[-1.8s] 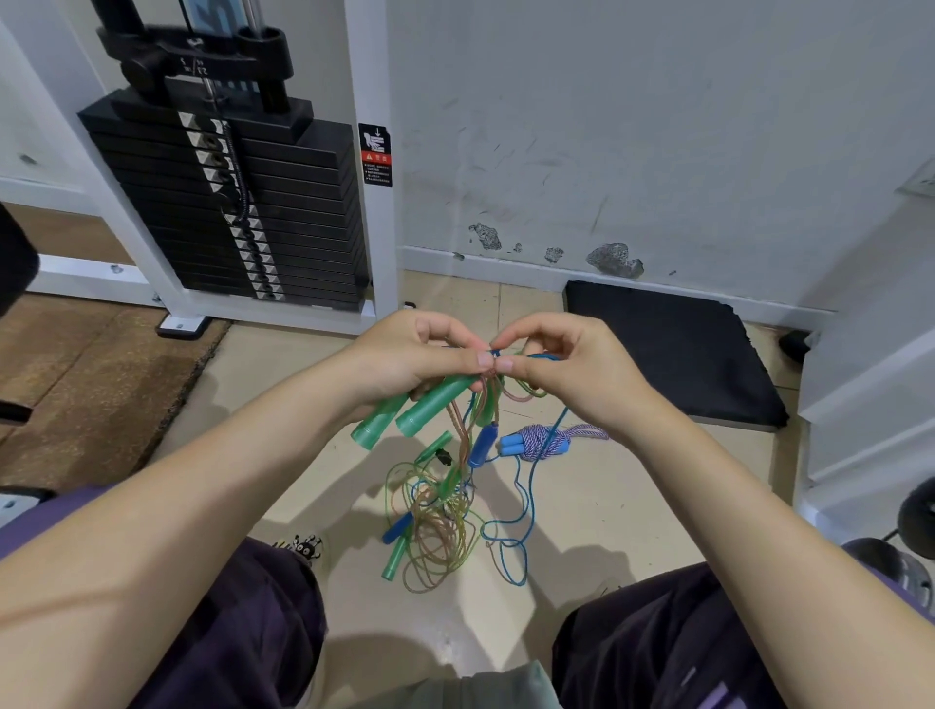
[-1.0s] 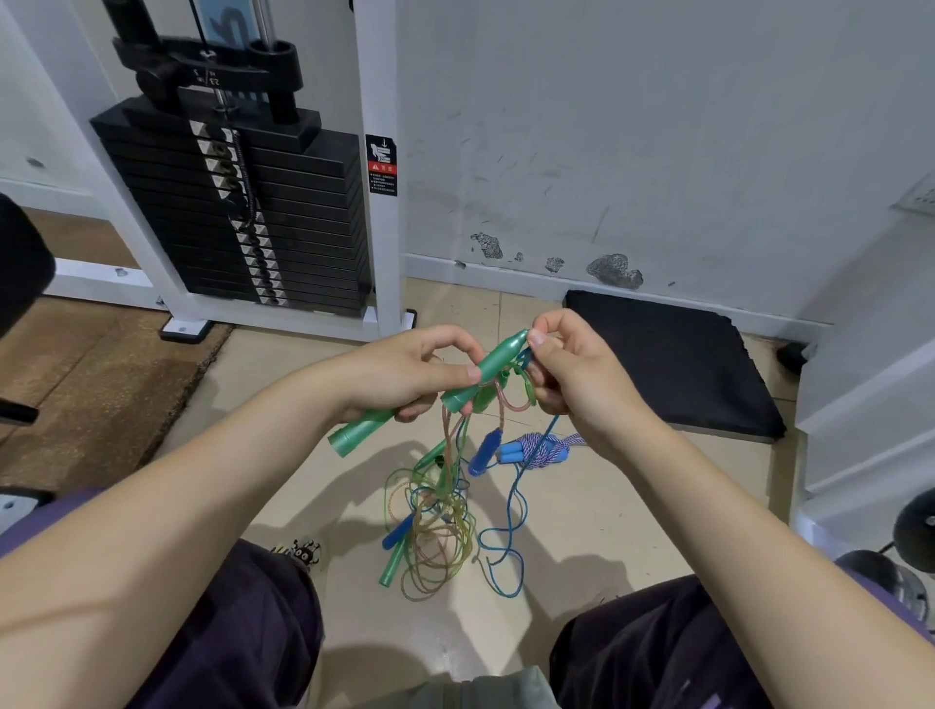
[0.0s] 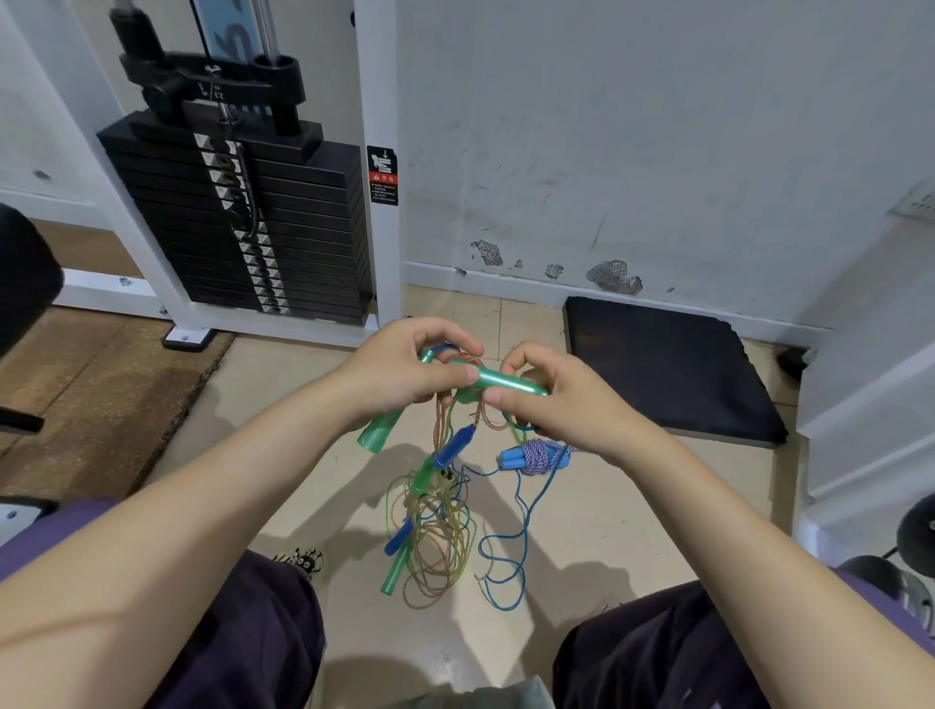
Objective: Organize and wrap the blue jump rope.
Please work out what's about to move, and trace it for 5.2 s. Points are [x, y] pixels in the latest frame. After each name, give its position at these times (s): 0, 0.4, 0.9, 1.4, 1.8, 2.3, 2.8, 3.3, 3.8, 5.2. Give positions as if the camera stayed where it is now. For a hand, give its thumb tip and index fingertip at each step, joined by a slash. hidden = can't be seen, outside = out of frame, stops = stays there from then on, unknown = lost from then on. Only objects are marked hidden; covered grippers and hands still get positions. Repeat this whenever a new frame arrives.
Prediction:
blue jump rope with green handles: [486, 380] [485, 365] [485, 361] [483, 360] [511, 390] [486, 394] [480, 393] [470, 390] [480, 378] [432, 287]
tangle of green and orange jump ropes: [435, 515] [442, 513] [442, 511] [443, 513] [444, 509] [452, 542] stops
left hand: [477, 373]/[480, 355] [489, 359]/[457, 358] [475, 337]/[474, 354] [472, 337]/[467, 358] [454, 334]/[447, 357] [510, 422]/[512, 399] [500, 392]/[497, 369] [499, 404]/[495, 365] [479, 403]/[487, 403] [441, 291]/[443, 309]
right hand: [486, 392]/[506, 389] [489, 378]/[506, 377] [488, 362]/[498, 379] [487, 361]/[502, 389] [540, 335]/[540, 367] [520, 357]/[518, 336] [510, 383]/[505, 400] [498, 385]/[497, 380] [538, 356]/[542, 368] [552, 321]/[536, 348]

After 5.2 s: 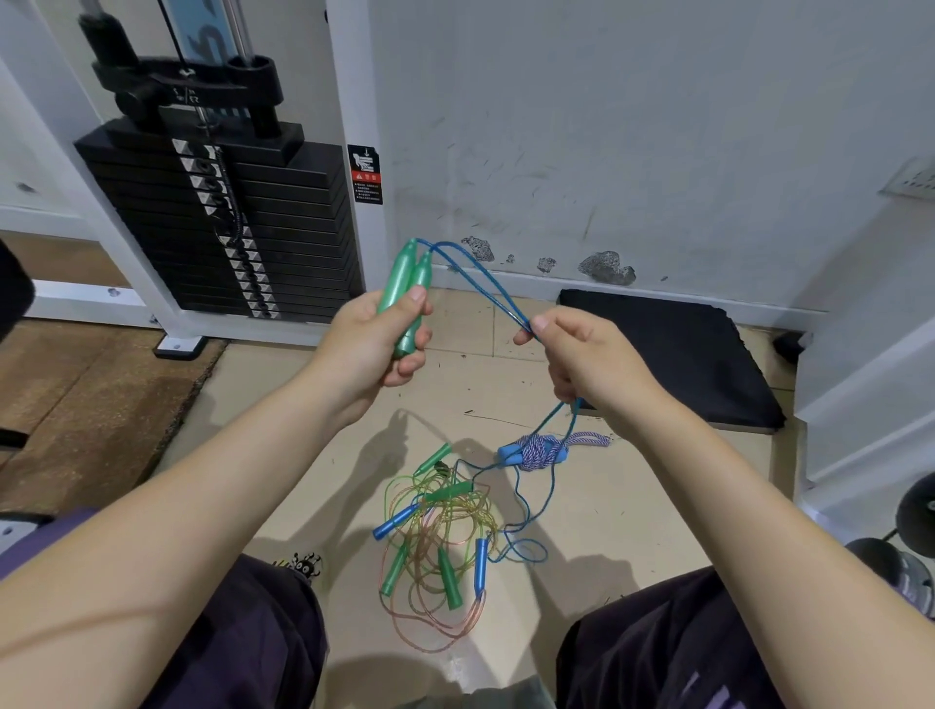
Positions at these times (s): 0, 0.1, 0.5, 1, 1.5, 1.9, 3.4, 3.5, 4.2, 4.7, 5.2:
blue jump rope with green handles: [412, 285] [414, 288] [417, 293] [467, 397] [457, 363] [440, 313] [488, 402] [489, 403] [487, 367] [456, 310] [455, 321]
left hand: [421, 289]/[425, 307] [425, 291]/[428, 309] [430, 297]/[431, 317] [485, 427]/[455, 423] [476, 365]/[463, 391] [440, 301]/[449, 338] [483, 398]/[476, 411] [484, 398]/[475, 413] [474, 359]/[489, 385] [436, 309]/[436, 336] [445, 320]/[442, 324]
right hand: [536, 315]/[521, 343] [535, 325]/[526, 351] [519, 340]/[525, 343] [479, 379]/[482, 374] [500, 384]/[503, 336] [553, 315]/[556, 314] [483, 362]/[493, 380] [481, 365]/[490, 384] [513, 319]/[478, 357] [469, 363]/[463, 392] [463, 385]/[475, 388]

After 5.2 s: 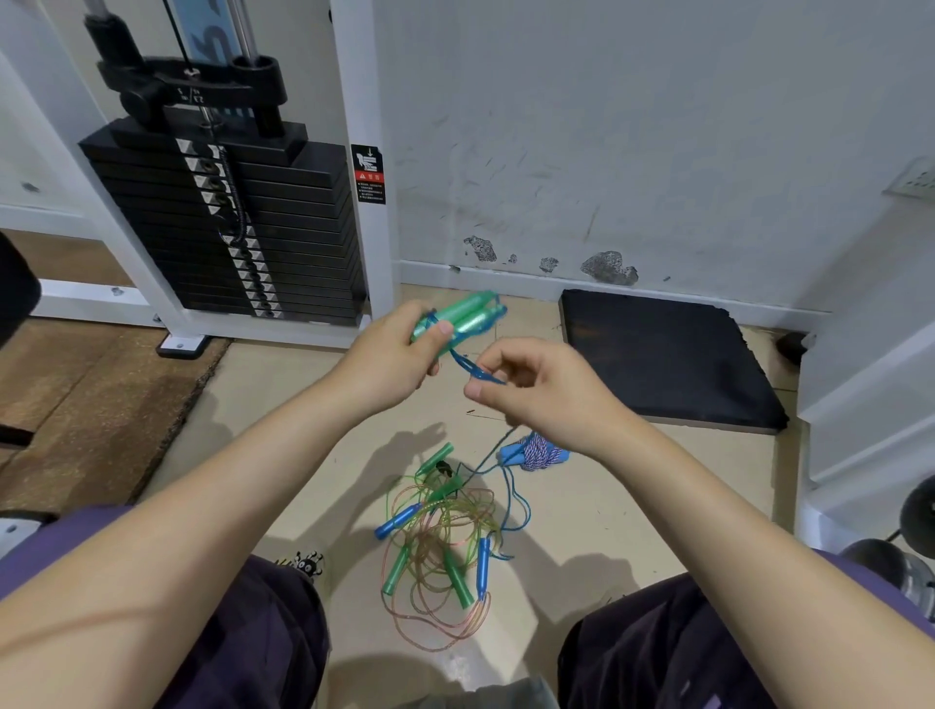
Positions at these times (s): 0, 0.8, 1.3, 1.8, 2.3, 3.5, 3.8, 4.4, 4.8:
blue jump rope with green handles: [459, 320] [483, 401] [486, 403] [462, 319] [424, 291] [492, 403] [482, 411] [488, 419] [473, 335]
left hand: [448, 320]/[445, 324] [490, 386]/[495, 403] [497, 402]/[505, 401] [461, 322]/[452, 331] [419, 288]/[412, 277] [493, 410]/[489, 385] [509, 420]/[478, 451] [510, 439]/[452, 447] [497, 332]/[464, 384]
right hand: [467, 385]/[478, 388] [477, 355]/[498, 373] [482, 360]/[505, 370] [466, 396]/[463, 380] [454, 417]/[452, 443] [497, 350]/[506, 373] [476, 357]/[487, 377] [477, 382]/[492, 372] [494, 339]/[476, 345]

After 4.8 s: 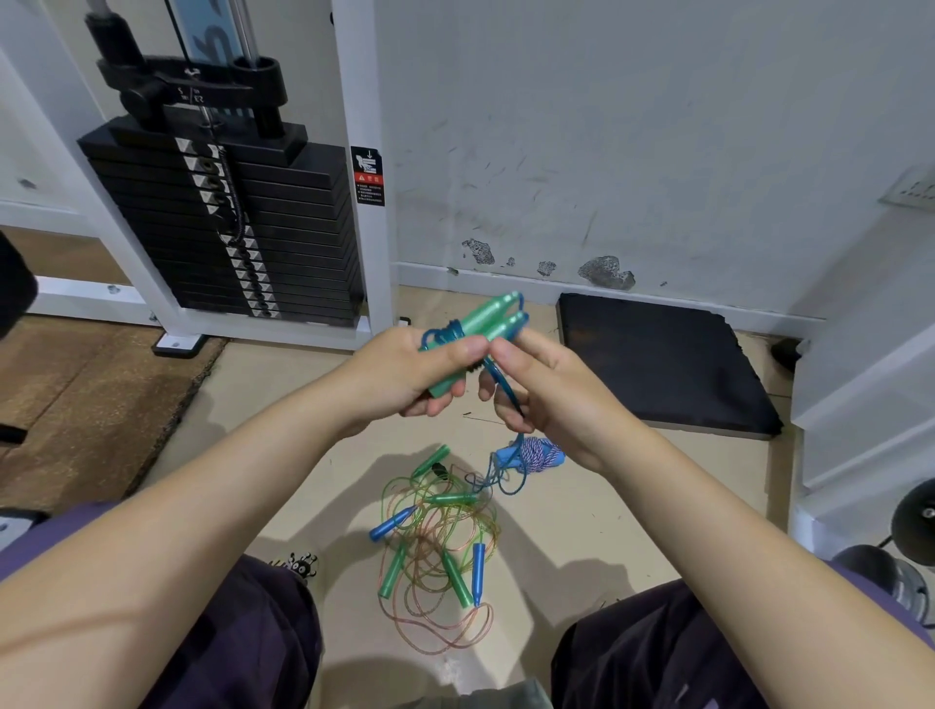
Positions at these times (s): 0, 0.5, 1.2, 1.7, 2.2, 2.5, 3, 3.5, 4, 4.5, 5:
blue jump rope with green handles: [470, 338] [405, 279] [460, 377] [479, 412] [484, 439] [488, 426] [433, 288] [455, 353] [483, 411] [485, 368] [431, 310]
left hand: [494, 336]/[460, 386] [430, 285]/[415, 326] [489, 408]/[451, 411] [514, 406]/[460, 446] [504, 441]/[470, 486] [523, 446]/[465, 466] [464, 290]/[441, 345] [481, 349]/[446, 391] [511, 430]/[447, 459] [513, 407]/[496, 428] [463, 328]/[427, 361]
right hand: [491, 342]/[473, 348] [486, 361]/[484, 394] [482, 372]/[481, 386] [468, 373]/[498, 387] [449, 412]/[495, 395] [466, 394]/[516, 397] [489, 360]/[483, 358] [480, 358]/[489, 372] [480, 383]/[487, 382] [490, 343]/[489, 350] [476, 367]/[480, 385]

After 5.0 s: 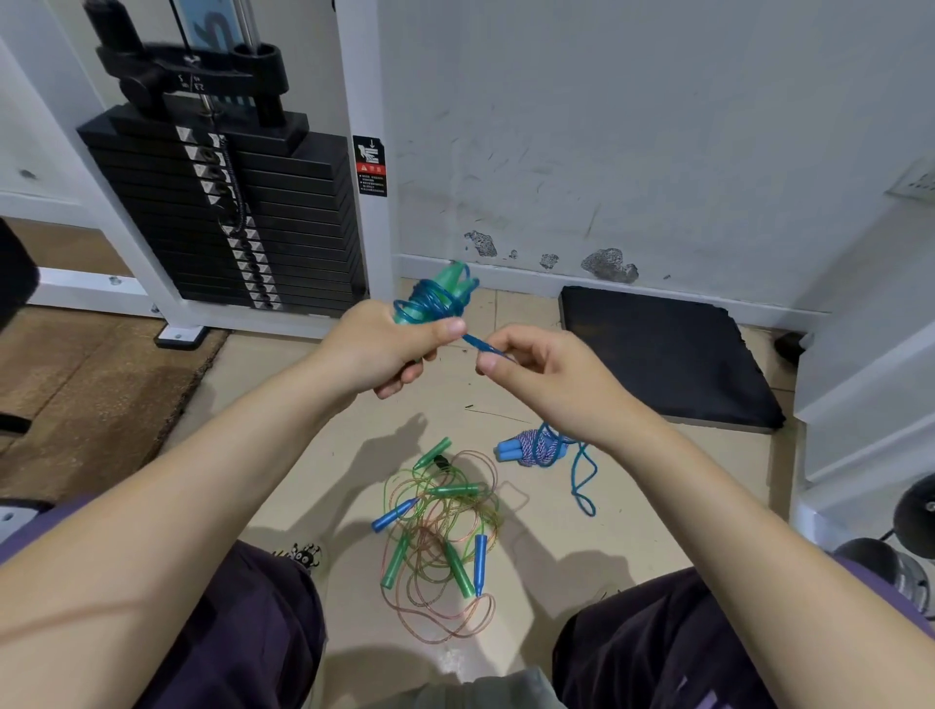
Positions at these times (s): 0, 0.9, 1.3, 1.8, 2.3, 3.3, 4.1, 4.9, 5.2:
blue jump rope with green handles: [435, 300] [493, 396] [504, 404] [488, 327] [414, 299] [435, 297] [445, 308] [489, 422] [491, 425]
left hand: [467, 319]/[431, 352] [521, 423]/[472, 447] [513, 407]/[488, 452] [499, 332]/[485, 378] [431, 307]/[412, 342] [452, 303]/[437, 343] [461, 307]/[443, 352] [500, 436]/[450, 451] [497, 447]/[447, 457]
right hand: [480, 358]/[484, 376] [475, 350]/[503, 389] [487, 359]/[521, 344] [504, 337]/[483, 326] [487, 350]/[492, 383] [525, 350]/[523, 373] [493, 357]/[501, 355] [480, 385]/[506, 385] [478, 386]/[524, 365]

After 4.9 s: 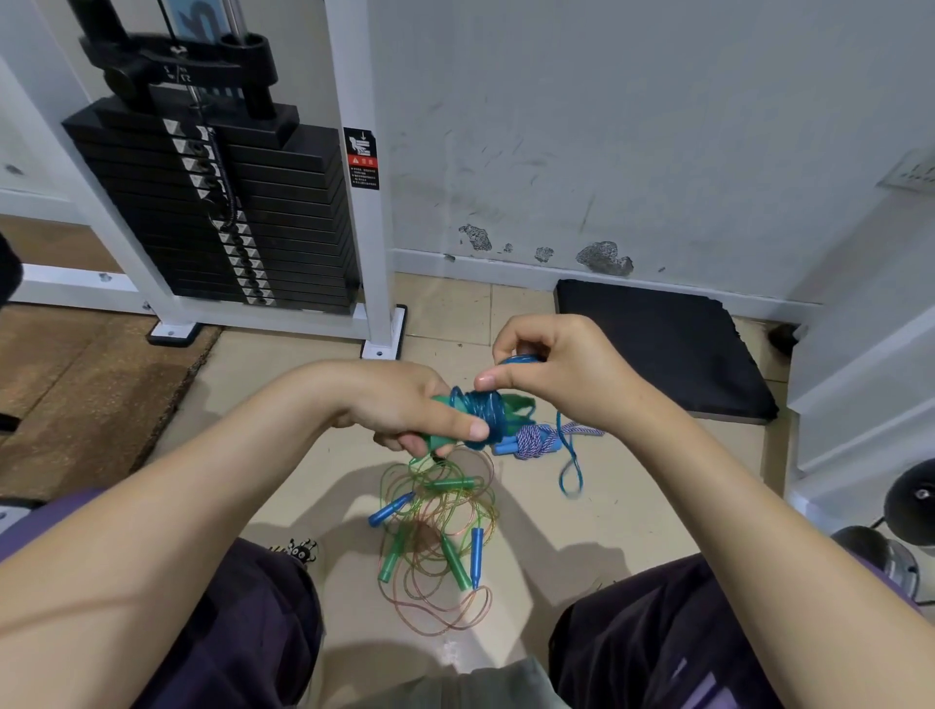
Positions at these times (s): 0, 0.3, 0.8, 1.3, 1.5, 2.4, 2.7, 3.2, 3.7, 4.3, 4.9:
blue jump rope with green handles: [482, 415] [484, 417] [479, 327] [437, 325] [485, 389] [479, 410] [476, 391] [452, 337] [447, 330] [430, 313] [436, 327]
left hand: [493, 429]/[443, 444] [490, 439]/[441, 450] [480, 330]/[467, 373] [448, 326]/[418, 358] [491, 395]/[448, 418] [516, 439]/[495, 429] [513, 376]/[508, 384] [469, 307]/[470, 321] [462, 289]/[461, 318] [455, 298]/[442, 300] [468, 314]/[456, 318]
right hand: [473, 378]/[499, 377] [471, 378]/[517, 357] [494, 313]/[470, 345] [496, 334]/[506, 354] [505, 325]/[514, 346] [476, 363]/[493, 383] [489, 348]/[521, 356] [485, 376]/[490, 350] [485, 354]/[483, 380] [501, 336]/[499, 328] [507, 333]/[525, 329]

